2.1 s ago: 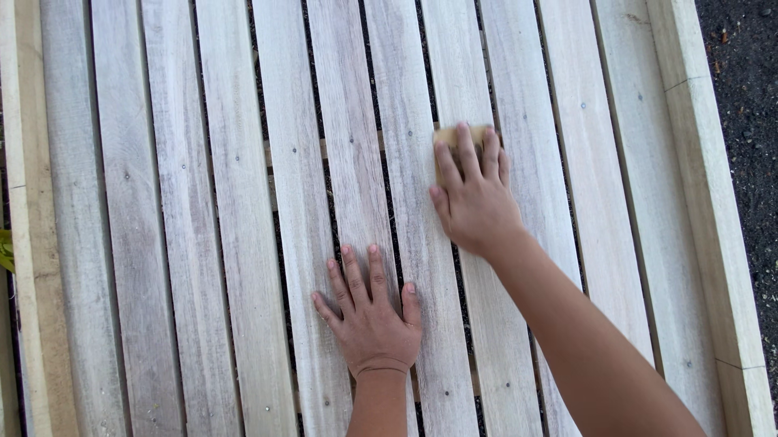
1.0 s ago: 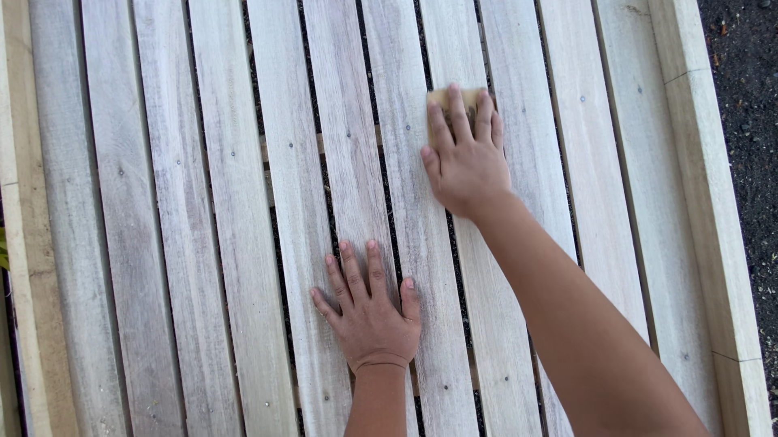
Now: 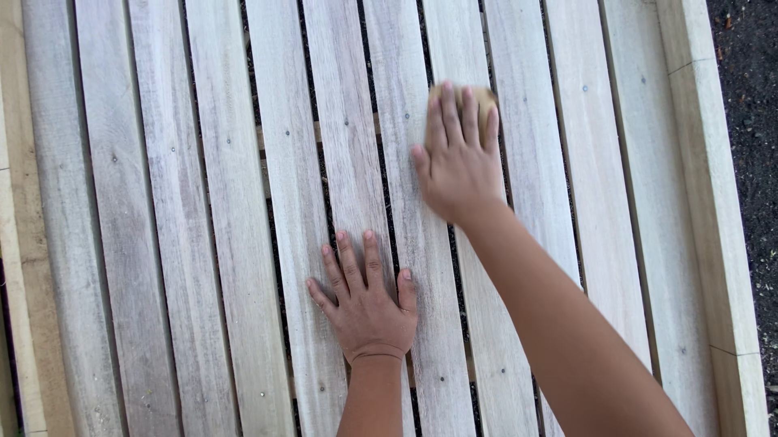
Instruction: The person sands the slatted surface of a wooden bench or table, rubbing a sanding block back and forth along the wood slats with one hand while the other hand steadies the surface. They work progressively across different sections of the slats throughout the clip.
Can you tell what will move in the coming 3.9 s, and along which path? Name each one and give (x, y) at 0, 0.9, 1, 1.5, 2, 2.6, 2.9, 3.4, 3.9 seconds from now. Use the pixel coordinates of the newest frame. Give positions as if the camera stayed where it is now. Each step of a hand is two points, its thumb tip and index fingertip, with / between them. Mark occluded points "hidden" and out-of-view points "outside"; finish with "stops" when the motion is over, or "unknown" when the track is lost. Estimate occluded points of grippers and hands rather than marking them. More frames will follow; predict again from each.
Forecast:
tan folded sandpaper: (463, 117) (461, 104) (471, 157) (485, 248) (472, 159) (464, 105) (472, 161) (480, 208) (479, 216)
right hand: (418, 144)/(439, 94) (412, 129)/(436, 76) (425, 187)/(444, 134) (441, 281)/(457, 226) (431, 193)/(445, 140) (418, 134)/(434, 85) (430, 193)/(444, 144) (439, 239)/(454, 188) (444, 253)/(454, 199)

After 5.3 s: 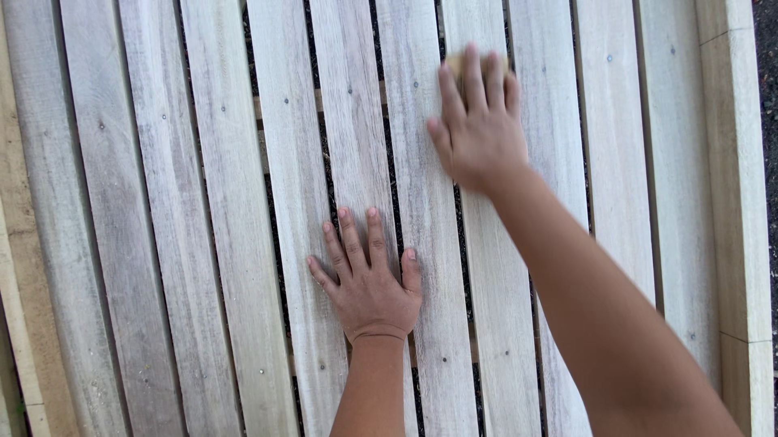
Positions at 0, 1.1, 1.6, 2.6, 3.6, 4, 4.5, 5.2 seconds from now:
tan folded sandpaper: (478, 85) (496, 25) (555, 60) (548, 108) (502, 215) (486, 175) (484, 149) (450, 247)
left hand: (407, 251)/(370, 209) (406, 253)/(370, 212) (404, 251)/(367, 209) (403, 251)/(366, 210) (403, 251)/(366, 209) (408, 250)/(371, 208) (411, 253)/(374, 211) (386, 247)/(368, 206)
right hand: (428, 115)/(444, 60) (480, 28)/outside (503, 93)/(522, 41) (495, 137)/(513, 86) (461, 248)/(468, 193) (439, 201)/(458, 150) (448, 213)/(455, 146) (419, 293)/(438, 257)

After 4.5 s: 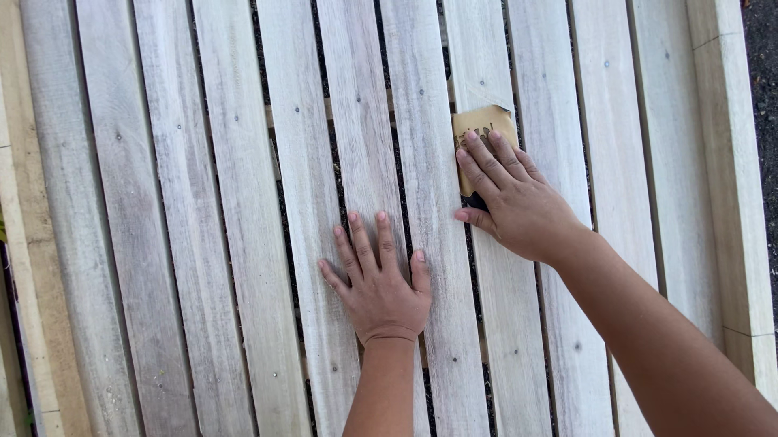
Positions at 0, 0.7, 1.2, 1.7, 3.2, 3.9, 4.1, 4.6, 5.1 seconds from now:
tan folded sandpaper: (486, 153) (454, 248) (423, 117) (443, 284) (446, 270) (432, 134) (450, 289) (426, 107) (448, 284)
left hand: (416, 255)/(380, 214) (391, 250)/(373, 210) (334, 260)/(294, 228) stops
right hand: (452, 215)/(458, 151) (425, 294)/(442, 258) (394, 154)/(395, 102) (395, 324)/(404, 270) (403, 312)/(420, 256) (388, 163)/(402, 111) (408, 320)/(423, 267) (389, 146)/(404, 96) (410, 319)/(426, 263)

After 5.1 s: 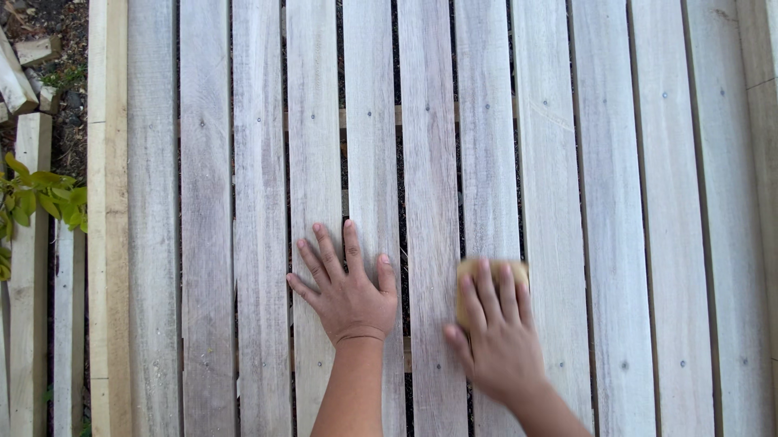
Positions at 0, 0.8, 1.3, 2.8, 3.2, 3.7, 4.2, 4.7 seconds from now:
tan folded sandpaper: (492, 294) (491, 308) (483, 169) (482, 131) (490, 305) (481, 147) (491, 245) (487, 238)
right hand: (452, 325)/(471, 271) (447, 340)/(465, 285) (438, 200)/(460, 153) (437, 154)/(460, 107) (454, 333)/(470, 282) (441, 173)/(462, 128) (446, 268)/(466, 219) (447, 265)/(465, 216)

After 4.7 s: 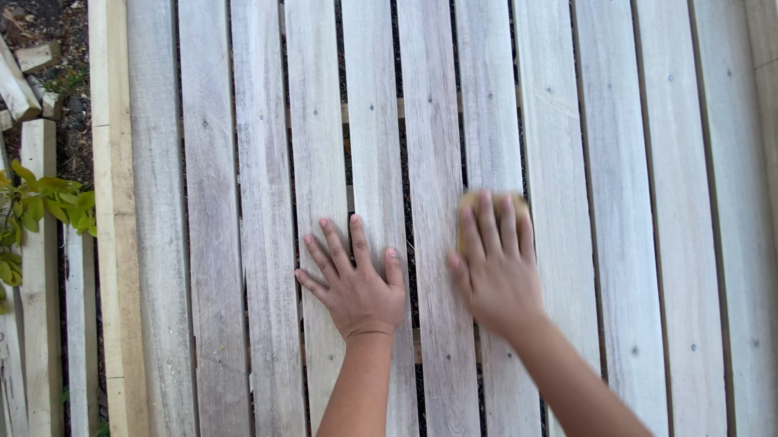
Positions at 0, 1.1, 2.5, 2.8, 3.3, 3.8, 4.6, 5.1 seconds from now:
tan folded sandpaper: (492, 227) (505, 335) (485, 86) (505, 316) (487, 77) (506, 342) (504, 320) (481, 69)
right hand: (453, 255)/(470, 206) (461, 366)/(479, 313) (440, 113)/(462, 66) (465, 346)/(481, 293) (440, 104)/(462, 58) (460, 373)/(482, 316) (463, 347)/(472, 295) (433, 90)/(453, 42)

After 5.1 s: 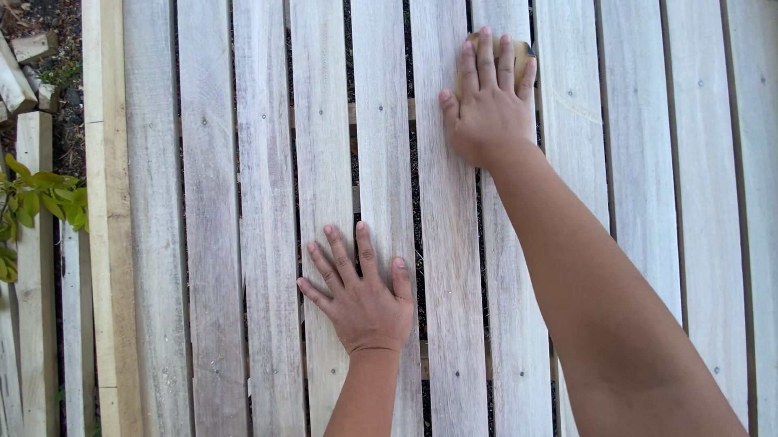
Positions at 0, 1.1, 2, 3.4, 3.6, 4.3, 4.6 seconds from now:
tan folded sandpaper: (497, 68) (503, 133) (510, 233) (519, 334) (514, 297) (507, 206) (515, 320)
right hand: (445, 90)/(468, 39) (451, 156)/(479, 103) (467, 261)/(483, 218) (476, 352)/(485, 303) (473, 317)/(483, 271) (467, 233)/(484, 192) (472, 346)/(490, 299)

